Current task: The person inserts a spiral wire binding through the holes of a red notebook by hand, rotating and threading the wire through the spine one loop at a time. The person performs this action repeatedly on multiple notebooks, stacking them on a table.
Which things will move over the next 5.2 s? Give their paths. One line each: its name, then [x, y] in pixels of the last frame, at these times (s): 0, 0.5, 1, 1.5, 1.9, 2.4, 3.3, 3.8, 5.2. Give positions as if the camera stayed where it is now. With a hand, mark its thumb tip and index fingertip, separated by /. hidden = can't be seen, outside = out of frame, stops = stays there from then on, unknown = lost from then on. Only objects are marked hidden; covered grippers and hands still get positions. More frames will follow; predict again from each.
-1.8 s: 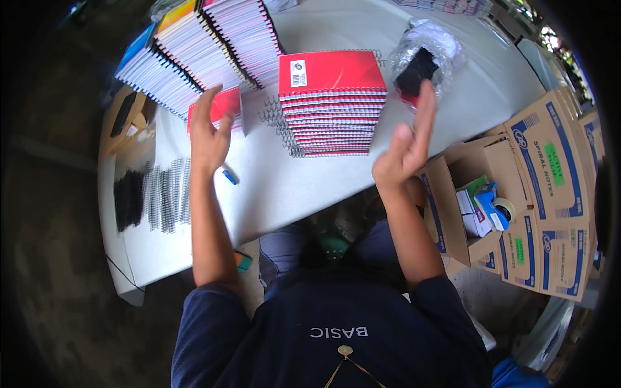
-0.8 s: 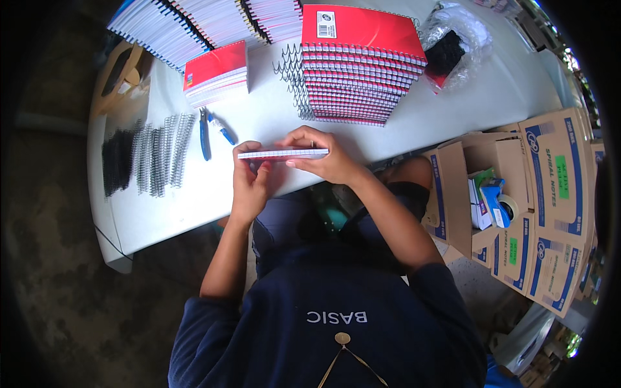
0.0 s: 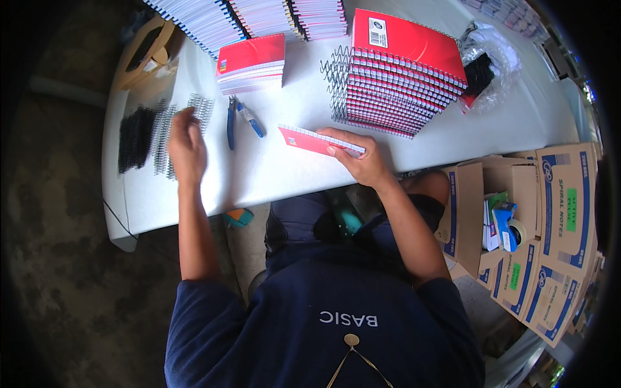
red notebook: [320, 143] [320, 139] [320, 140] [320, 139] [318, 143] [317, 158] [313, 181] [308, 177] [324, 151]
black spiral wire: [194, 114] [248, 132] [245, 133] [243, 136] [250, 120] [260, 127] [265, 150] [281, 154] [321, 147]
left hand: [206, 120]/[203, 114] [266, 125]/[265, 141] [266, 110]/[271, 138] [269, 110]/[264, 144] [276, 122]/[273, 121] [307, 207]/[295, 158] [323, 215]/[292, 154] [328, 184]/[274, 122] [330, 159]/[332, 147]
right hand: [330, 148]/[321, 133] [331, 147]/[322, 128] [329, 147]/[320, 131] [331, 146]/[322, 128] [329, 150]/[320, 133] [328, 165]/[323, 145] [321, 183]/[310, 166] [312, 181]/[305, 163] [317, 159]/[318, 151]

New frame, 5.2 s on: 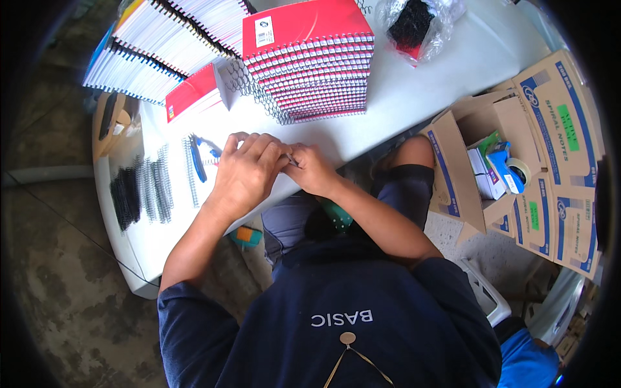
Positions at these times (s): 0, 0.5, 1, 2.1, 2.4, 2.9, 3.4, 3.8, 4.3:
red notebook: [279, 158] outside [300, 21] stops
red notebook: [191, 91] [191, 91] [191, 91] [269, 164] [267, 157] [270, 153] [269, 155] [270, 155] [266, 181]
black spiral wire: [277, 155] outside outside outside stops
black spiral wire: [190, 172] [190, 172] [190, 172] [190, 172] [180, 162] [207, 182] [202, 188] [192, 161] [208, 177]
left hand: [283, 165]/[279, 153] [217, 22]/[191, 1] [252, 31]/[244, 38] [249, 177]/[244, 157] [183, 160]/[176, 160] [213, 164]/[218, 170] [220, 146]/[225, 171] [230, 159]/[225, 154] [268, 191]/[211, 163]
right hand: [275, 167]/[275, 159] outside [355, 12]/[355, 2] [280, 162]/[267, 150] [282, 157]/[269, 145] [285, 153]/[273, 140] [285, 155]/[271, 144] [286, 156]/[272, 145] [282, 183]/[268, 170]

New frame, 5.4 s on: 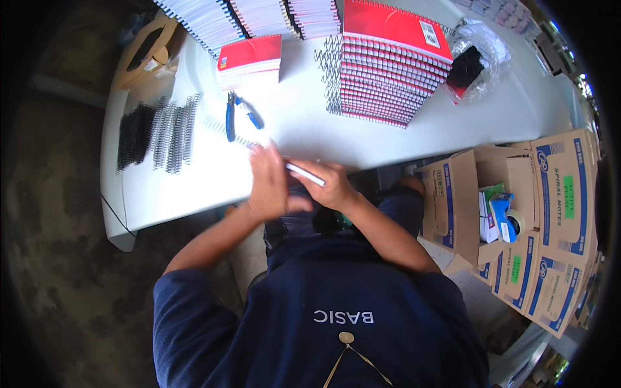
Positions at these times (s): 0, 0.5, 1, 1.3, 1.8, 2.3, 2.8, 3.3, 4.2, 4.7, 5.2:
red notebook: [293, 170] [296, 170] [281, 154] [285, 155] [289, 148] [338, 123] [404, 26] stops
red notebook: [249, 51] [249, 51] [249, 51] [249, 51] [249, 51] [249, 51] [249, 51] [258, 48] [308, 145] [317, 140] [316, 140]
black spiral wire: [243, 142] [262, 153] [260, 143] [262, 149] [272, 138] [339, 101] [397, 40] [388, 44] stops
black spiral wire: hidden hidden hidden hidden hidden hidden hidden hidden hidden [178, 113] [242, 147]
left hand: [309, 216]/[277, 155] [314, 192]/[271, 132] [319, 197]/[301, 150] [300, 158]/[303, 140] [307, 154]/[311, 141] [325, 120]/[320, 82] [346, 18]/[337, 20] [253, 63]/[244, 35] [221, 129]/[216, 118] [186, 118]/[187, 114] [258, 126]/[259, 151]
right hand: [298, 176]/[288, 160] [295, 171]/[283, 148] [290, 164]/[291, 119] [291, 157]/[293, 117] [293, 154]/[298, 113] [362, 129]/[379, 88] [456, 46]/[453, 28] [454, 105]/[491, 83] [314, 149]/[303, 137] [324, 143]/[315, 129] [324, 144]/[317, 129]

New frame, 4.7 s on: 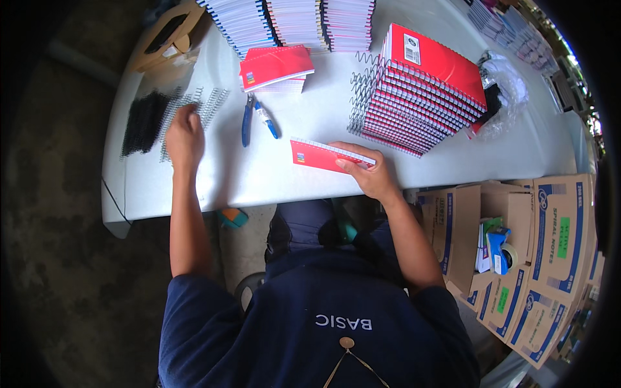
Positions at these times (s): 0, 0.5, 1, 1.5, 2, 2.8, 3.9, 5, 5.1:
red notebook: [331, 157] [329, 157] [329, 156] [328, 157] [318, 167] [308, 186] [308, 161] [323, 139] [326, 139]
black spiral wire: [192, 109] [255, 155] [250, 162] [251, 151] [263, 120] [255, 154] [291, 156] [316, 130] [321, 131]
left hand: [199, 115]/[201, 111] [275, 136]/[271, 161] [280, 123]/[274, 153] [285, 128]/[277, 141] [308, 197]/[295, 152] [308, 203]/[262, 138] [326, 174]/[331, 167] [352, 163]/[350, 152] [356, 163]/[352, 150]
right hand: [338, 162]/[331, 146] [338, 163]/[332, 146] [337, 163]/[330, 147] [337, 164]/[330, 147] [333, 173]/[325, 155] [318, 193]/[307, 177] [308, 167]/[306, 157] [323, 152]/[324, 149] [327, 151]/[326, 146]

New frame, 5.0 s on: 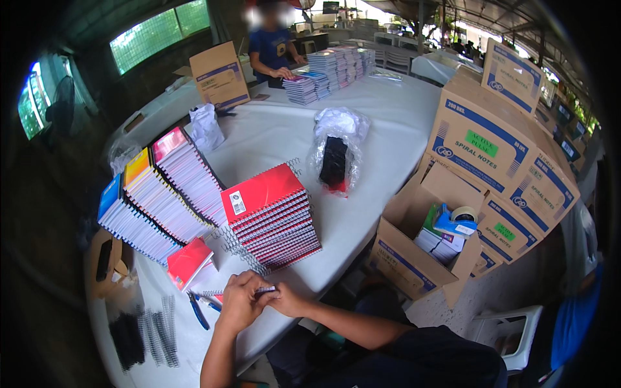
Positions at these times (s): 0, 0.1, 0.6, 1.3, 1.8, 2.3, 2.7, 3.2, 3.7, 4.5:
red notebook: [254, 292] [257, 291] [230, 292] [261, 304] [251, 301] [250, 302] [249, 302] [271, 275] [264, 184] [259, 187]
red notebook: [189, 262] [189, 262] [189, 262] [189, 262] [189, 262] [189, 262] [189, 262] [189, 262] [189, 262] [205, 277]
black spiral wire: [238, 292] [241, 290] [236, 285] [235, 305] [248, 301] [251, 298] [253, 298] [263, 251] [259, 170] [253, 175]
left hand: [276, 295]/[269, 289] [279, 293]/[269, 287] [275, 286]/[269, 283] [281, 303]/[269, 289] [266, 302]/[264, 292] [263, 296]/[261, 293] [268, 297]/[264, 291] [242, 293]/[199, 265] [265, 193]/[254, 182] [207, 302]/[206, 283]
right hand: [259, 301]/[259, 298] [262, 299]/[259, 296] [259, 303]/[255, 293] [258, 310]/[253, 303] [254, 309]/[259, 305] [252, 306]/[251, 302] [253, 307]/[253, 304] [288, 273]/[281, 248] [300, 164]/[298, 154] [292, 272]/[276, 275]

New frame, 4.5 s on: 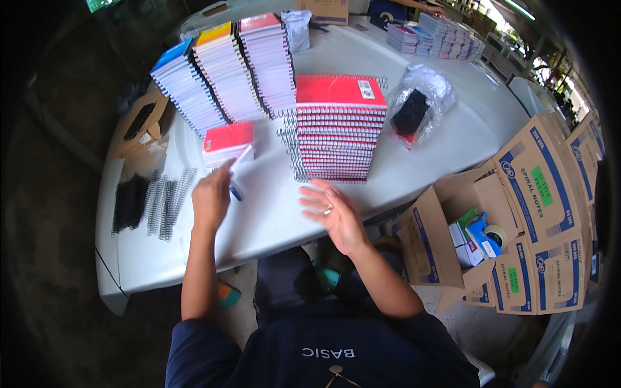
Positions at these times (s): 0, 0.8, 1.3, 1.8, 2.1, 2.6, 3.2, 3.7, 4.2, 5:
red notebook: [236, 160] [276, 207] [283, 203] [282, 205] [280, 207] [277, 218] [271, 239] [274, 237] [262, 227] [260, 218]
black spiral wire: hidden [181, 188] [202, 201] [217, 207] [217, 206] [228, 198] [223, 231] [242, 223] [250, 217] [262, 210]
left hand: [226, 186]/[234, 166] [237, 213]/[242, 199] [205, 192]/[212, 195] [239, 200]/[238, 204] [242, 208]/[241, 194] [279, 263]/[256, 215] [283, 264]/[247, 215] [282, 255]/[241, 203] [300, 275]/[277, 226] [295, 245]/[286, 215]
right hand: [330, 188]/[310, 185] [287, 209]/[280, 200] [289, 207]/[280, 194] [288, 209]/[281, 198] [286, 210]/[277, 197] [286, 222]/[276, 208] [283, 241]/[267, 227] [278, 240]/[267, 226] [278, 234]/[269, 217] [276, 224]/[267, 210]

